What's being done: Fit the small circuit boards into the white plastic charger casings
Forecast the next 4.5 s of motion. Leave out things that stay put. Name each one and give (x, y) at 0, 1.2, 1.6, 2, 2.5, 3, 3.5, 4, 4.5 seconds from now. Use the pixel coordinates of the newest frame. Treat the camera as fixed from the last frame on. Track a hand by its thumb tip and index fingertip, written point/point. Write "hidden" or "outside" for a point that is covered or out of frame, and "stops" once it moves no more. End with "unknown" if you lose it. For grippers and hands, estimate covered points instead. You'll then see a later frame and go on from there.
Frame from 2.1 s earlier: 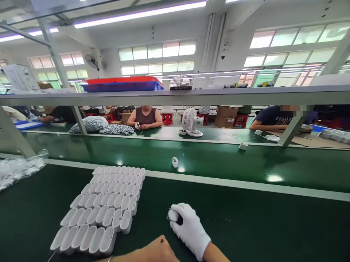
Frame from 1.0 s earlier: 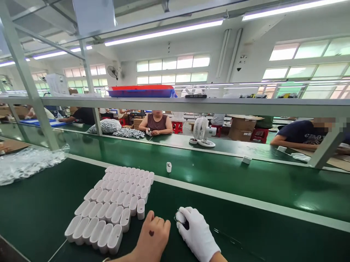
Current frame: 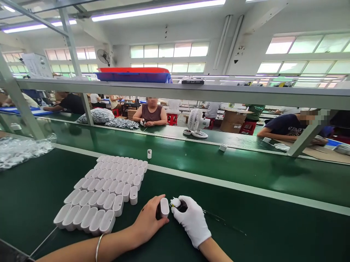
circuit board with white pad: (176, 202) hidden hidden (173, 218) (171, 217) (171, 217) (173, 220) (169, 213) (168, 208)
white charger casing: (164, 207) (159, 217) (158, 216) (158, 215) (159, 214) (160, 215) (161, 219) (165, 214) (164, 211)
black tweezers: (224, 222) (224, 222) (224, 222) (224, 222) (224, 222) (224, 222) (224, 222) (224, 222) (195, 203)
left hand: (164, 217)/(166, 195) (169, 227)/(175, 200) (164, 220)/(173, 198) (163, 216)/(172, 197) (161, 216)/(173, 199) (162, 215)/(174, 200) (173, 228)/(176, 208) (169, 223)/(174, 199) (167, 216)/(169, 194)

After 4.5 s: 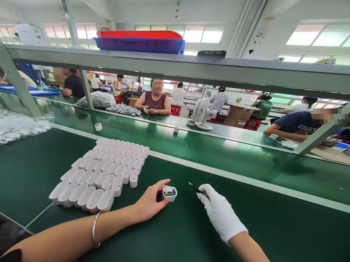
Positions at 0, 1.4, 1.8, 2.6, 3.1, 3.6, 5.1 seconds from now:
white charger casing: (170, 194) (177, 199) (168, 202) (179, 152) stops
black tweezers: (199, 191) (184, 189) (202, 199) stops
smartphone: (212, 53) (212, 53) (212, 53) (212, 53) (221, 56) (235, 61) outside
left hand: (168, 201)/(172, 180) (169, 202)/(174, 183) (154, 196)/(165, 175) (147, 194)/(159, 171) (153, 191)/(160, 174) (185, 166)/(176, 141) outside
right hand: (202, 192)/(196, 193) (193, 191)/(183, 189) (172, 200)/(163, 193) (195, 65)/(223, 48) unknown

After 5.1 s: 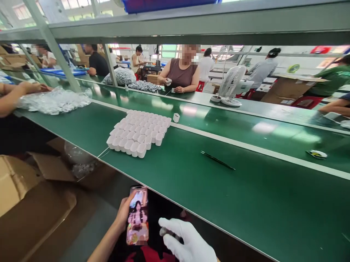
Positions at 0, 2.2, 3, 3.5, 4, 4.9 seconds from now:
smartphone: (138, 216) (144, 211) stops
circuit board with white pad: (317, 154) hidden hidden (197, 174) stops
left hand: (138, 190)/(139, 200) (137, 192)/(139, 194) (132, 212)/(136, 195) (132, 212)/(136, 195) (147, 233)/(134, 194) (133, 210)/(133, 197)

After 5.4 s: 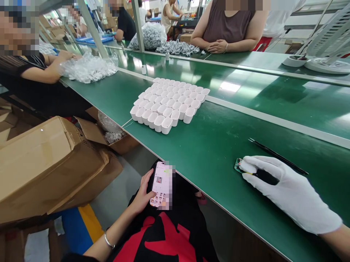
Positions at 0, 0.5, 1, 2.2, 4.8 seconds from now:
left hand: (153, 190)/(153, 169) (156, 190)/(154, 169) (157, 189)/(154, 168) (174, 174)/(169, 160) (329, 27)/(301, 38)

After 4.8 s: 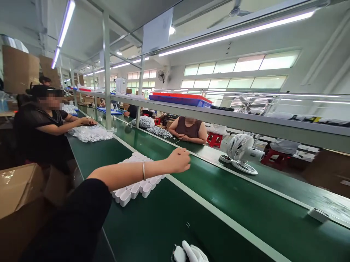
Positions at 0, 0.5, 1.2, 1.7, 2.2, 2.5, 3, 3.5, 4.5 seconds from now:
circuit board with white pad: hidden hidden (190, 239) (186, 235) (186, 234) (181, 231) (179, 229) stops
white charger casing: hidden hidden (178, 221) (176, 221) (176, 229) stops
left hand: (190, 165)/(186, 165) (166, 173)/(166, 173) (174, 226)/(178, 208) (174, 228)/(178, 219) (170, 231)/(185, 222) (170, 234)/(185, 224) stops

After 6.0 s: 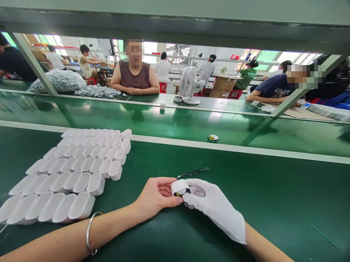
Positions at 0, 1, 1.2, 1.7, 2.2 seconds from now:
black tweezers: (192, 172) (191, 175) (190, 180) (186, 183) (186, 183)
circuit board with white pad: (182, 192) (177, 187) stops
left hand: (185, 201)/(184, 189) (178, 194)/(176, 178) (178, 193)/(176, 184) (179, 194)/(176, 188) (178, 194)/(175, 188)
right hand: (180, 193)/(175, 187) (201, 175)/(191, 173) (199, 178)/(191, 179) (195, 180)/(184, 183) (195, 180)/(184, 184)

